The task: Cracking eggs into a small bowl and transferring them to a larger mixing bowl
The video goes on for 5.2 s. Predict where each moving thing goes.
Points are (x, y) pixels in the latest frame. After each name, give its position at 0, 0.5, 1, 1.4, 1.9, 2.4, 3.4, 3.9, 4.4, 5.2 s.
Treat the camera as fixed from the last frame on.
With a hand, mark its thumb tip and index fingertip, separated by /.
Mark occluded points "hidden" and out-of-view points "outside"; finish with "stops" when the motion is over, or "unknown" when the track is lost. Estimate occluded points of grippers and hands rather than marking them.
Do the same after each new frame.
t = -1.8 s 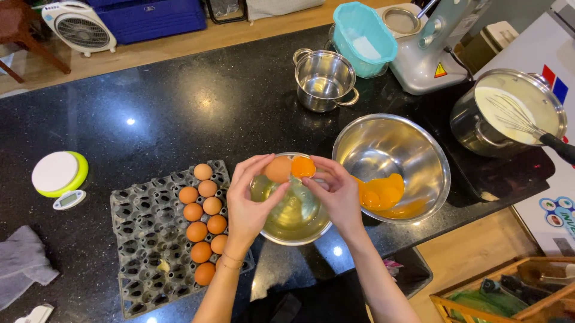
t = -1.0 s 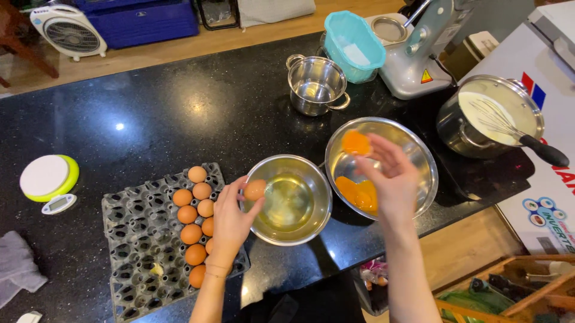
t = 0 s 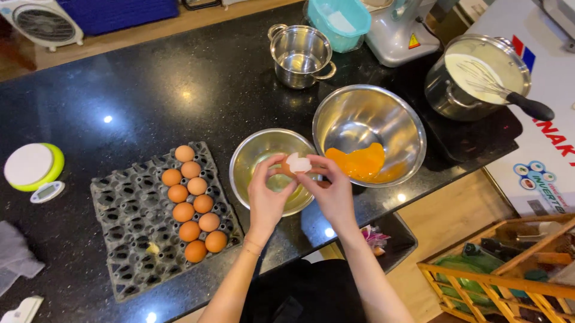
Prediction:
brown eggshell half: (289, 168) (436, 217) hidden hidden hidden hidden hidden hidden hidden hidden
brown eggshell half: (299, 163) (436, 217) hidden hidden hidden hidden hidden hidden hidden hidden
brown egg: (184, 153) (184, 153) (184, 153) (323, 199) (406, 223) (395, 215) (277, 152) (276, 145) (276, 143) (285, 139)
brown eggshell half: hidden hidden hidden hidden hidden hidden hidden hidden (266, 138) (255, 143)
left hand: (302, 181)/(284, 155) (186, 183)/(173, 171) (192, 149)/(167, 160) (332, 212)/(316, 191) (302, 205)/(291, 184) (307, 201)/(309, 190) (279, 161)/(275, 141) (276, 150)/(268, 134) (274, 149)/(259, 130) (269, 157)/(250, 134)
right hand: (297, 176)/(309, 156) (445, 231)/(441, 217) (423, 216)/(428, 207) (351, 199)/(327, 190) (398, 223)/(418, 218) (404, 215)/(399, 207) (279, 161)/(282, 143) (284, 157)/(287, 137) (284, 160)/(291, 139) (284, 151)/(294, 128)

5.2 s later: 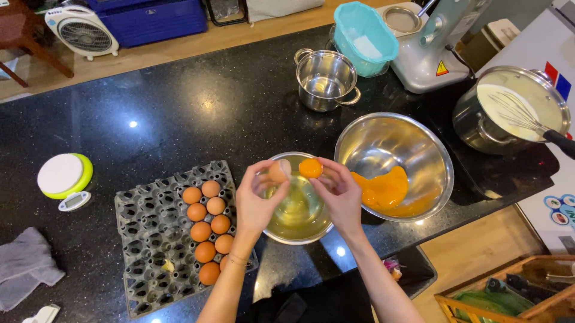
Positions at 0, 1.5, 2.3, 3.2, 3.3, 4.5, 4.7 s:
brown egg: (310, 168) (304, 177) (313, 170) (397, 188) (393, 188) hidden hidden
brown eggshell half: (279, 170) (285, 177) (275, 179) (261, 193) (272, 195) hidden hidden
left hand: (292, 185)/(275, 161) (295, 190)/(278, 166) (284, 191)/(270, 169) (272, 205)/(255, 189) (283, 208)/(266, 189) (200, 190)/(179, 199) (209, 196)/(191, 190)
right hand: (308, 180)/(320, 157) (304, 189)/(309, 167) (312, 182)/(322, 161) (388, 189)/(392, 176) (393, 193)/(397, 181) (456, 272)/(476, 262) (423, 258)/(417, 245)

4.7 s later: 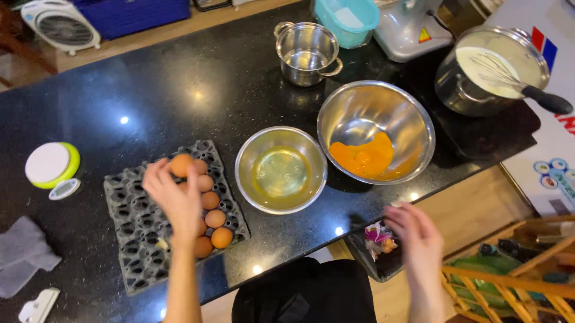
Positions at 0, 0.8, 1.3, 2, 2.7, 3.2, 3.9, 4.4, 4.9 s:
brown egg: (181, 165) (403, 210) (386, 200) (284, 143) (283, 136) (292, 144) (294, 134) stops
left hand: (190, 167)/(173, 163) (310, 194)/(298, 171) (318, 187)/(323, 180) (287, 153)/(285, 134) (281, 144)/(275, 124) (268, 140)/(261, 126) (281, 156)/(265, 133) (282, 158)/(267, 133) (272, 155)/(258, 130)
right hand: (402, 212)/(397, 202) (394, 210)/(412, 206) (399, 205)/(382, 197) (282, 154)/(289, 136) (292, 148)/(294, 123) (297, 156)/(301, 135) (296, 148)/(303, 123) (296, 149)/(289, 127) (297, 146)/(298, 123)

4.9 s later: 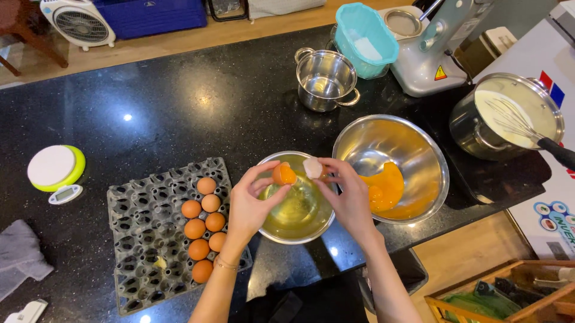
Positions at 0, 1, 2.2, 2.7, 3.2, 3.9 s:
brown egg: (314, 168) (312, 171) (309, 182) (316, 177) (379, 163) (314, 190)
brown eggshell half: (284, 174) (270, 191) (302, 204) (298, 215) (289, 220) (301, 198)
left hand: (291, 189)/(279, 162) (275, 203)/(272, 181) (310, 220)/(309, 196) (308, 229)/(305, 210) (293, 236)/(286, 216) (315, 212)/(292, 192)
right hand: (316, 181)/(319, 159) (312, 185)/(324, 161) (315, 194)/(313, 168) (320, 188)/(321, 163) (381, 174)/(392, 153) (314, 202)/(324, 179)

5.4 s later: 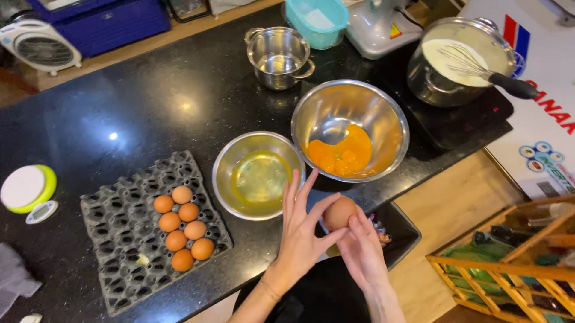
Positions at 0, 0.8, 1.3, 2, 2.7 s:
brown egg: (340, 214) (390, 207) (286, 173) (265, 162) (261, 160)
left hand: (348, 225)/(340, 197) (260, 195)/(251, 179) (283, 187)/(280, 159) (262, 170)/(257, 151) (256, 166)/(250, 148)
right hand: (352, 219)/(343, 202) (393, 209)/(401, 201) (286, 182)/(285, 160) (261, 170)/(265, 150) (257, 167)/(261, 148)

